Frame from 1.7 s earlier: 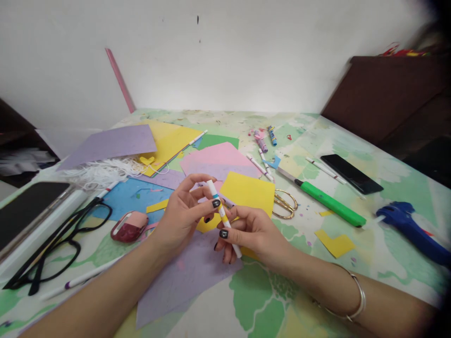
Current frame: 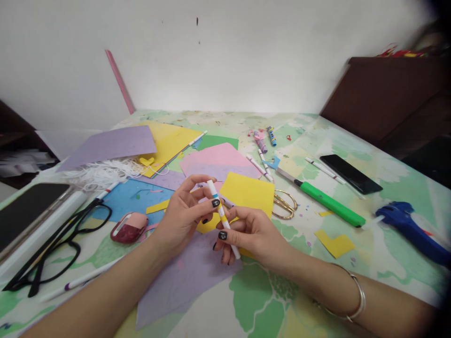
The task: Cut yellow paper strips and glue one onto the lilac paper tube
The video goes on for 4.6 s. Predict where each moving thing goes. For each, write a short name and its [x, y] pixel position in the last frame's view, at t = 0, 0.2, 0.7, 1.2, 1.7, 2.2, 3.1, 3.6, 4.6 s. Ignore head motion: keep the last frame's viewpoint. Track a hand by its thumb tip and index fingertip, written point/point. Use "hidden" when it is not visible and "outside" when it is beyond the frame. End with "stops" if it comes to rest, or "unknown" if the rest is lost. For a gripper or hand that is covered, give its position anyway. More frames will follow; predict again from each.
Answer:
white marker with teal band: [223, 219] [223, 219] [223, 219] [224, 219] [224, 217] [224, 217] [250, 191] [272, 169] [257, 235]
thin curled yellow paper strip: [223, 220] [223, 220] [223, 219] [224, 219] [224, 217] [224, 217] hidden hidden [213, 197]
left hand: [225, 202]/[213, 181] [225, 202]/[213, 181] [224, 201]/[213, 181] [223, 200]/[214, 181] [221, 198]/[215, 179] [222, 198]/[215, 178] [214, 183]/[215, 183] [203, 199]/[206, 193] [218, 197]/[213, 189]
right hand: [219, 232]/[221, 225] [219, 233]/[221, 225] [218, 232]/[221, 225] [218, 232]/[222, 225] [218, 230]/[219, 224] [219, 229]/[220, 223] [250, 164]/[239, 170] [265, 119]/[244, 117] [229, 206]/[215, 204]

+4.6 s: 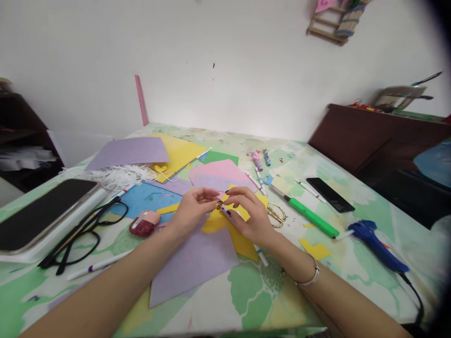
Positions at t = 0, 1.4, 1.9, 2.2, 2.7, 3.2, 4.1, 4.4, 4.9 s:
lilac paper tube with dark dots: [227, 212] [227, 212] [227, 212] [235, 219] [257, 178] [250, 204] [255, 207] [256, 209] [252, 206]
thin curled yellow paper strip: [221, 201] [256, 188] [276, 191] [279, 190] [269, 198] [262, 200] hidden hidden [257, 197]
left hand: [225, 201]/[220, 195] [217, 198]/[210, 187] [217, 200]/[215, 191] [228, 211]/[236, 212] [256, 187]/[252, 183] [257, 201]/[254, 191] [259, 211]/[257, 201] [260, 212]/[252, 196] [258, 207]/[251, 190]
right hand: [233, 209]/[223, 205] [264, 185]/[267, 182] [285, 175]/[289, 175] [284, 175]/[285, 171] [271, 180]/[270, 175] [261, 185]/[262, 182] [267, 192]/[265, 196] [263, 191]/[262, 196] [259, 196]/[255, 195]

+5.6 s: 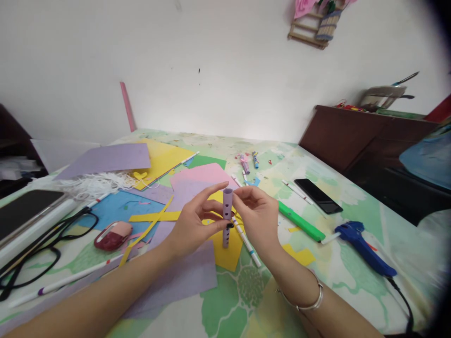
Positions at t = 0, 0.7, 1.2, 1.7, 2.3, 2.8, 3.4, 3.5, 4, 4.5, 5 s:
lilac paper tube with dark dots: [227, 218] [219, 211] [206, 208] [204, 208] [201, 206] [204, 203] [216, 204] stops
thin curled yellow paper strip: [231, 207] [227, 204] [221, 197] [220, 198] [218, 202] [218, 219] [223, 203] [223, 204] [223, 207] [223, 202] [218, 205]
left hand: [232, 221]/[226, 185] [228, 213]/[227, 199] [221, 195]/[220, 201] [220, 199]/[219, 202] [216, 199]/[214, 201] [208, 191]/[218, 194] [221, 201]/[225, 187] [220, 202]/[222, 186] [220, 202]/[222, 192] [222, 205]/[222, 194] [219, 204]/[215, 193]
right hand: [231, 195]/[231, 198] [227, 196]/[228, 195] [223, 201]/[225, 195] [222, 200]/[222, 195] [218, 203]/[219, 201] [225, 197]/[226, 199] [228, 197]/[223, 195] [226, 198]/[223, 198] [225, 199]/[221, 204] [224, 201]/[220, 205] [223, 201]/[216, 208]

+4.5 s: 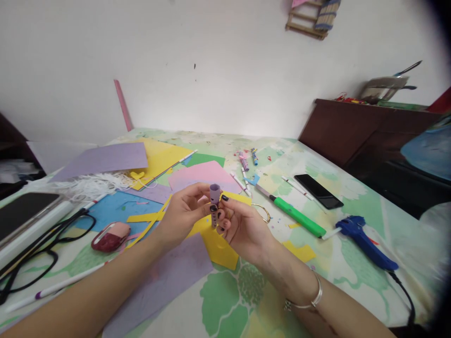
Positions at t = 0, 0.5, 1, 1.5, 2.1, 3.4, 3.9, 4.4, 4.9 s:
lilac paper tube with dark dots: [214, 206] [211, 204] [196, 187] [203, 202] [213, 215] [187, 184] [186, 178] [191, 185] [197, 196]
thin curled yellow paper strip: [221, 200] [216, 203] [196, 210] [197, 196] [197, 212] [185, 179] [187, 185] [186, 182] [192, 192]
left hand: [220, 204]/[220, 192] [216, 203]/[212, 192] [201, 187]/[195, 174] [200, 188]/[199, 176] [205, 196]/[207, 185] [180, 175]/[180, 162] [181, 171]/[177, 160] [181, 172]/[180, 163] [187, 177]/[188, 170]
right hand: [222, 200]/[218, 203] [221, 199]/[214, 207] [208, 211]/[203, 211] [214, 207]/[209, 204] [198, 231]/[195, 229] [212, 208]/[214, 206] [206, 217]/[206, 212] [215, 208]/[209, 201] [211, 218]/[207, 206]

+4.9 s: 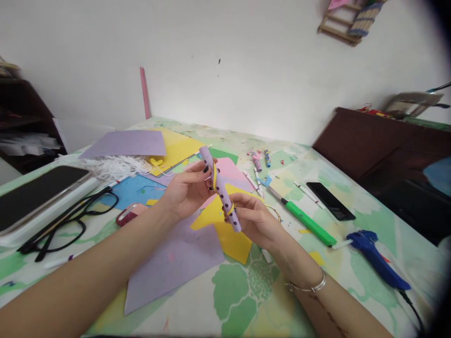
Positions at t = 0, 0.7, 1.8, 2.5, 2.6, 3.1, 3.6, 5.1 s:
lilac paper tube with dark dots: [221, 189] [211, 176] [211, 177] [224, 176] [223, 175] [222, 177] [213, 180] [206, 187]
thin curled yellow paper strip: [216, 184] [207, 173] [215, 197] [226, 196] [225, 196] [224, 199] [220, 199] [207, 184]
left hand: [214, 170]/[215, 163] [206, 162]/[204, 156] [210, 162]/[211, 154] [222, 192]/[228, 186] [224, 194]/[229, 195] [221, 190]/[225, 190] [218, 178]/[219, 177] [206, 166]/[203, 160]
right hand: [232, 212]/[228, 200] [231, 202]/[225, 198] [220, 214]/[221, 197] [224, 212]/[226, 194] [224, 213]/[225, 194] [224, 213]/[225, 195] [222, 216]/[222, 198] [219, 219]/[218, 202]

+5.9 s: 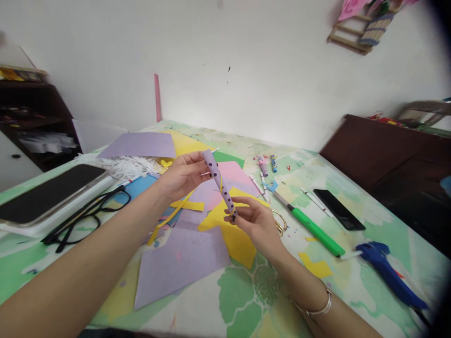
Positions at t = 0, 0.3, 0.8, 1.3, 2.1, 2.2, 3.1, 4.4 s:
left hand: [214, 165]/[213, 162] [213, 162]/[215, 158] [213, 168]/[220, 159] [216, 167]/[220, 161] [215, 167]/[219, 162] [215, 166]/[219, 161] [218, 167]/[219, 164] [225, 173]/[224, 172]

